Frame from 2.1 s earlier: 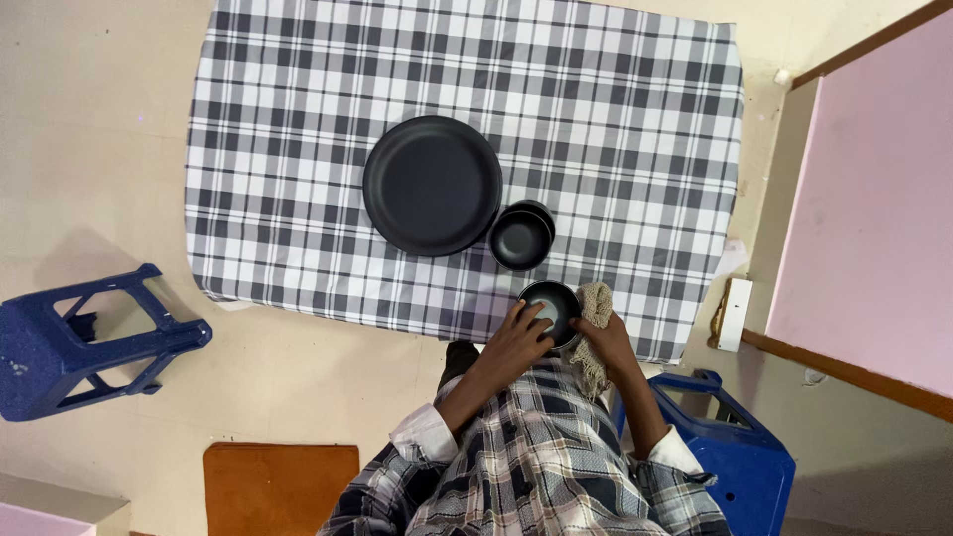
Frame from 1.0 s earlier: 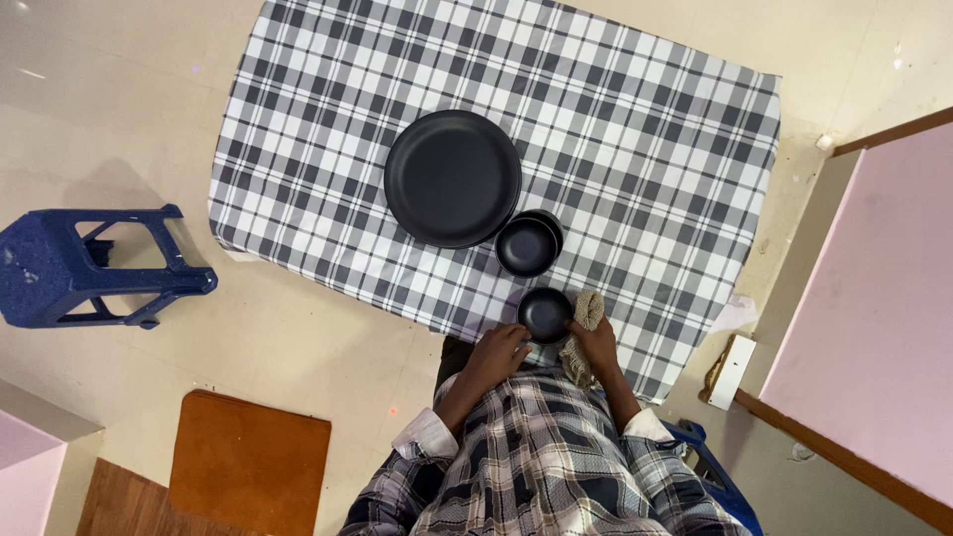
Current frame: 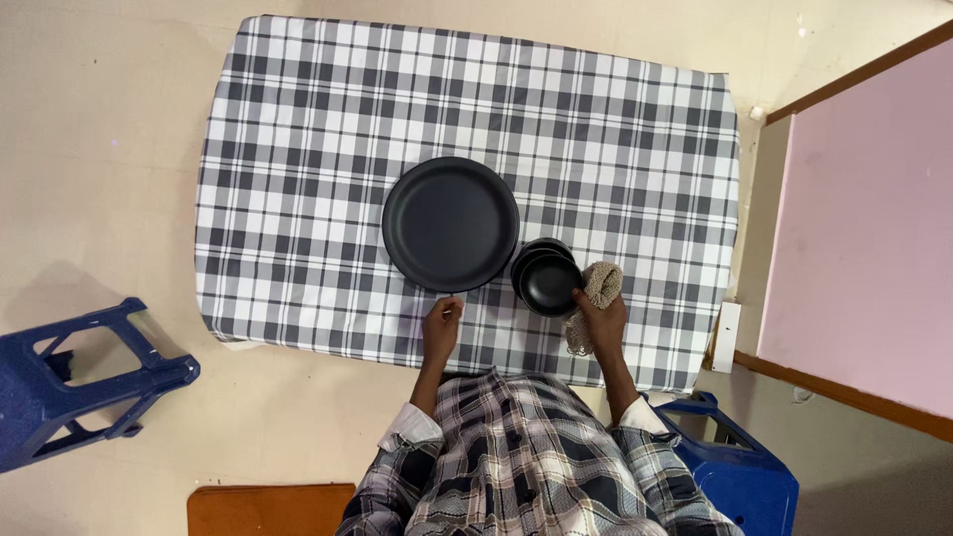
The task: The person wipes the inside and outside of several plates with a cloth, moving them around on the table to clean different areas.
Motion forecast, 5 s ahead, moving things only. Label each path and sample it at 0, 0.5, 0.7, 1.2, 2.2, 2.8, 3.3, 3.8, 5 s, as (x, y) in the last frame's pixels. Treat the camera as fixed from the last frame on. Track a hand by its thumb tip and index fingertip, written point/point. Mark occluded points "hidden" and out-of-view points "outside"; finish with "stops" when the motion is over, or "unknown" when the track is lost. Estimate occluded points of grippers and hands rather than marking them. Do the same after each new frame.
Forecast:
beige woven cloth: (597, 293) (593, 297) (597, 302) (623, 350) (473, 255) (469, 297) (470, 328) (435, 408) (480, 337)
large black plate: (450, 223) (447, 223) (451, 222) (448, 220) (489, 316) (492, 333) (518, 391) (516, 375) (386, 362)
left hand: (460, 305)/(461, 303) (423, 276)/(407, 276) (430, 274)/(413, 277) (420, 258)/(412, 247) (462, 377)/(458, 348) (479, 406)/(478, 383) (494, 453)/(495, 439) (484, 442)/(479, 420) (349, 433)/(361, 398)
right hand: (576, 292)/(587, 286) (573, 291)/(589, 286) (576, 296)/(591, 293) (636, 335)/(636, 332) (465, 276)/(459, 238) (462, 315)/(469, 280) (454, 359)/(446, 319) (423, 452)/(407, 408) (469, 374)/(466, 336)

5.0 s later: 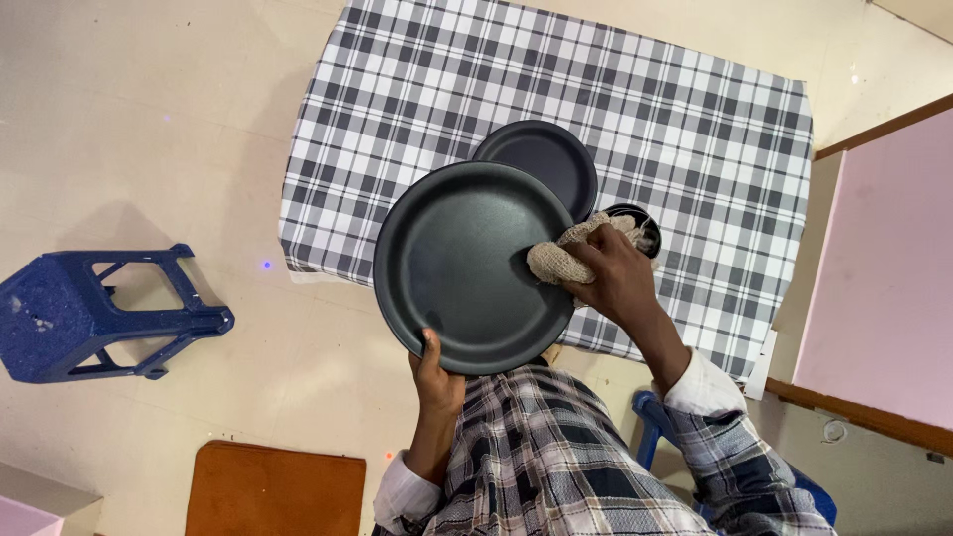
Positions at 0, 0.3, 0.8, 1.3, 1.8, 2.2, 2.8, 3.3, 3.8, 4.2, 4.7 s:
beige woven cloth: (573, 253) (491, 346) (525, 236) (476, 320) (464, 317) (500, 271) (473, 316) (529, 301) (550, 273) (492, 313) (494, 322)
large black plate: (476, 268) (468, 264) (498, 290) (519, 298) (512, 290) (505, 289) (499, 252) (450, 268) (457, 282) (459, 270) (496, 268)
left hand: (426, 334)/(434, 312) (417, 328)/(425, 308) (467, 346)/(468, 327) (481, 354)/(482, 339) (471, 351)/(474, 332) (462, 334)/(469, 327) (403, 337)/(450, 304) (417, 338)/(415, 316) (434, 341)/(428, 323) (438, 309)/(431, 281) (430, 309)/(447, 306)
right hand: (555, 290)/(560, 250) (491, 366)/(497, 329) (523, 251)/(533, 216) (471, 340)/(454, 302) (459, 337)/(445, 296) (487, 284)/(494, 247) (457, 361)/(439, 320) (530, 355)/(510, 315) (533, 293)/(553, 255) (495, 339)/(499, 307) (488, 379)/(465, 344)

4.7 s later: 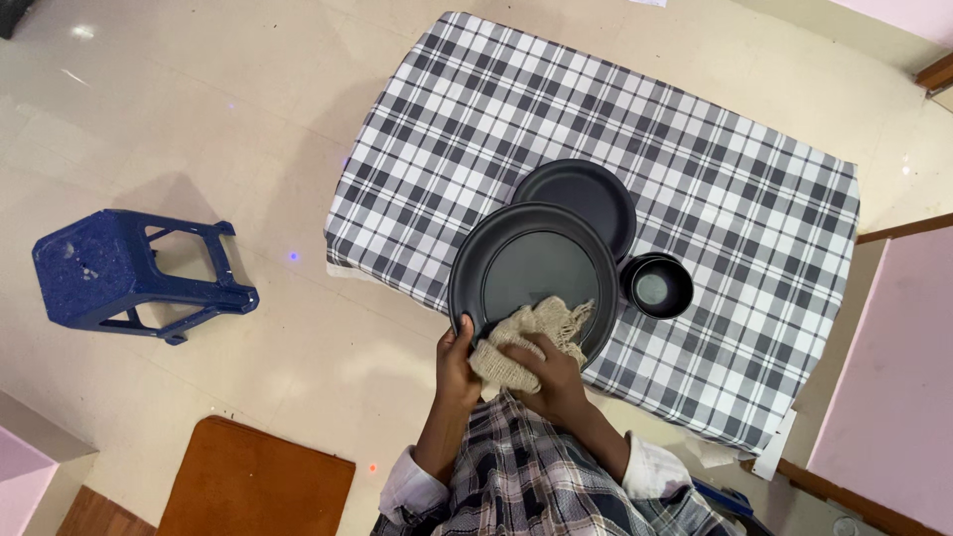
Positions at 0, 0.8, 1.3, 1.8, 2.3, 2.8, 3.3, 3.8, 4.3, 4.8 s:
beige woven cloth: (524, 341) (555, 245) (540, 252) (500, 296) (493, 296) (499, 321) (549, 319) (513, 311) (552, 289) (561, 319)
large black plate: (533, 290) (521, 326) (537, 335) (548, 326) (540, 318) (543, 315) (498, 275) (517, 286) (482, 274) (475, 280)
left hand: (463, 318)/(479, 318) (475, 350)/(480, 331) (473, 347)/(480, 371) (469, 349)/(478, 367) (451, 350)/(472, 348) (452, 338)/(473, 331) (412, 326)/(441, 315) (437, 328)/(460, 318) (390, 330)/(422, 317) (394, 341)/(420, 326)
right hand: (508, 397)/(493, 357) (537, 269)/(553, 243) (524, 290)/(537, 267) (482, 361)/(487, 305) (463, 372)/(467, 322) (489, 407)/(476, 362) (551, 385)/(545, 369) (480, 385)/(491, 350) (547, 361)/(553, 330) (544, 346)/(582, 297)

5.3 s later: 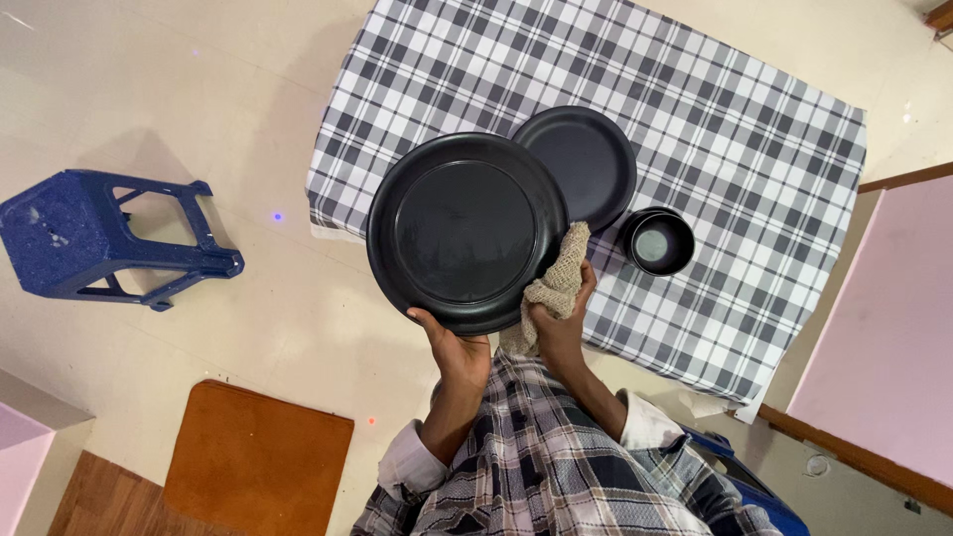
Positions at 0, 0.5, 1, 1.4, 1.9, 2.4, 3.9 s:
beige woven cloth: (558, 280) (559, 280) (597, 236) (566, 286) (571, 294) (598, 262) (589, 272)
large black plate: (468, 234) (463, 227) (482, 254) (471, 246) (481, 241) (470, 253) (468, 246)
left hand: (412, 316)/(442, 285) (416, 315)/(448, 291) (398, 317)/(430, 310) (390, 312)/(413, 292) (470, 311)/(478, 294) (438, 338)/(434, 310) (399, 334)/(426, 294)
right hand: (535, 302)/(577, 255) (530, 304)/(582, 258) (582, 251)/(602, 221) (549, 300)/(570, 263) (545, 305)/(561, 273) (582, 277)/(585, 251) (565, 287)/(567, 268)

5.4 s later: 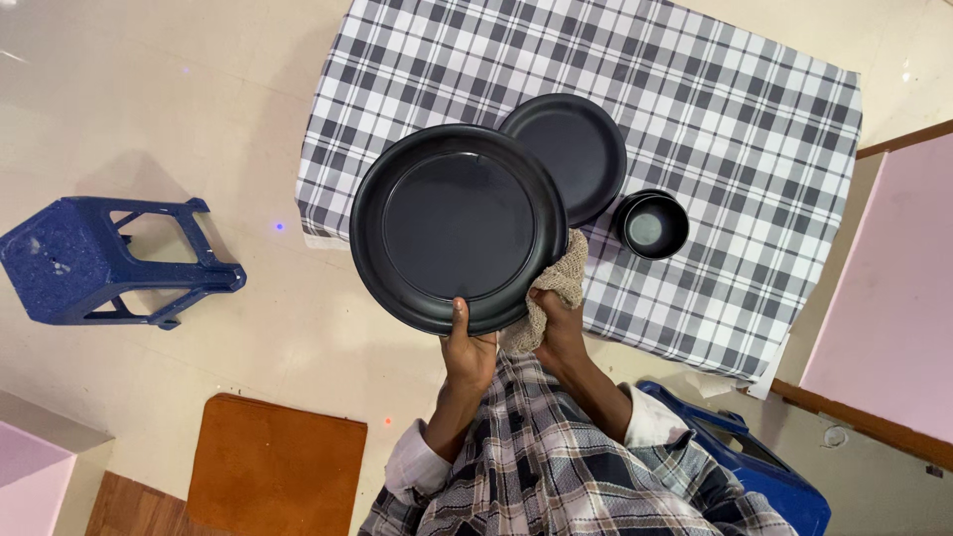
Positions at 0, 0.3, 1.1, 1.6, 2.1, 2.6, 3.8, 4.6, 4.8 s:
beige woven cloth: (557, 283) (560, 286) (608, 261) (499, 296) (486, 274) (491, 257) (498, 274) (516, 234) (536, 232)
large black plate: (459, 229) (462, 229) (482, 255) (515, 262) (517, 283) (521, 291) (509, 265) (506, 301) (498, 299)
left hand: (458, 303)/(458, 280) (459, 305)/(458, 281) (394, 319)/(426, 299) (434, 308)/(458, 319) (445, 318)/(453, 342) (449, 318)/(454, 339) (452, 315)/(470, 305) (452, 340)/(466, 334) (439, 338)/(454, 334)
right hand: (536, 293)/(538, 272) (532, 298)/(545, 269) (590, 277)/(615, 241) (493, 370)/(474, 332) (470, 334)/(467, 286) (475, 322)/(472, 294) (479, 322)/(463, 293) (498, 255)/(499, 221) (520, 244)/(529, 210)

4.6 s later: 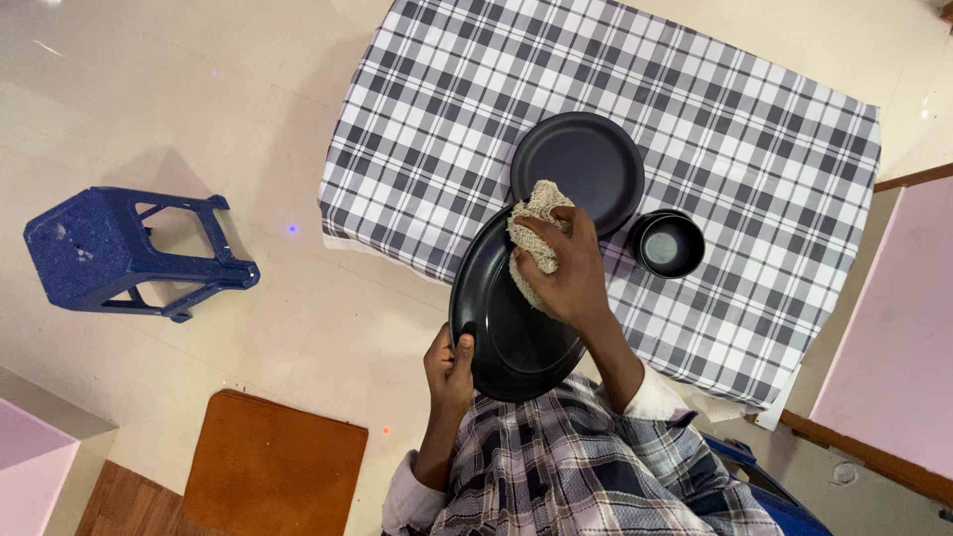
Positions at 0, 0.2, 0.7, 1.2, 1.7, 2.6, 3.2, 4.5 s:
beige woven cloth: (536, 235) (555, 235) (536, 245) (489, 289) (509, 278) (530, 268) (559, 278) (533, 281)
large black plate: (521, 302) (513, 300) (504, 290) (514, 289) (505, 279) (523, 292) (531, 302) (521, 305)
left hand: (467, 337)/(479, 333) (453, 334)/(467, 332) (423, 334)/(438, 315) (422, 331)/(438, 324) (432, 324)/(444, 315) (435, 316)/(443, 343) (439, 317)/(453, 337) (436, 323)/(443, 345)
right hand: (517, 255)/(520, 221) (539, 246)/(549, 213) (502, 290)/(500, 263) (458, 359)/(452, 322) (482, 342)/(495, 286) (500, 273)/(509, 241) (539, 271)/(551, 248) (516, 271)/(527, 249)

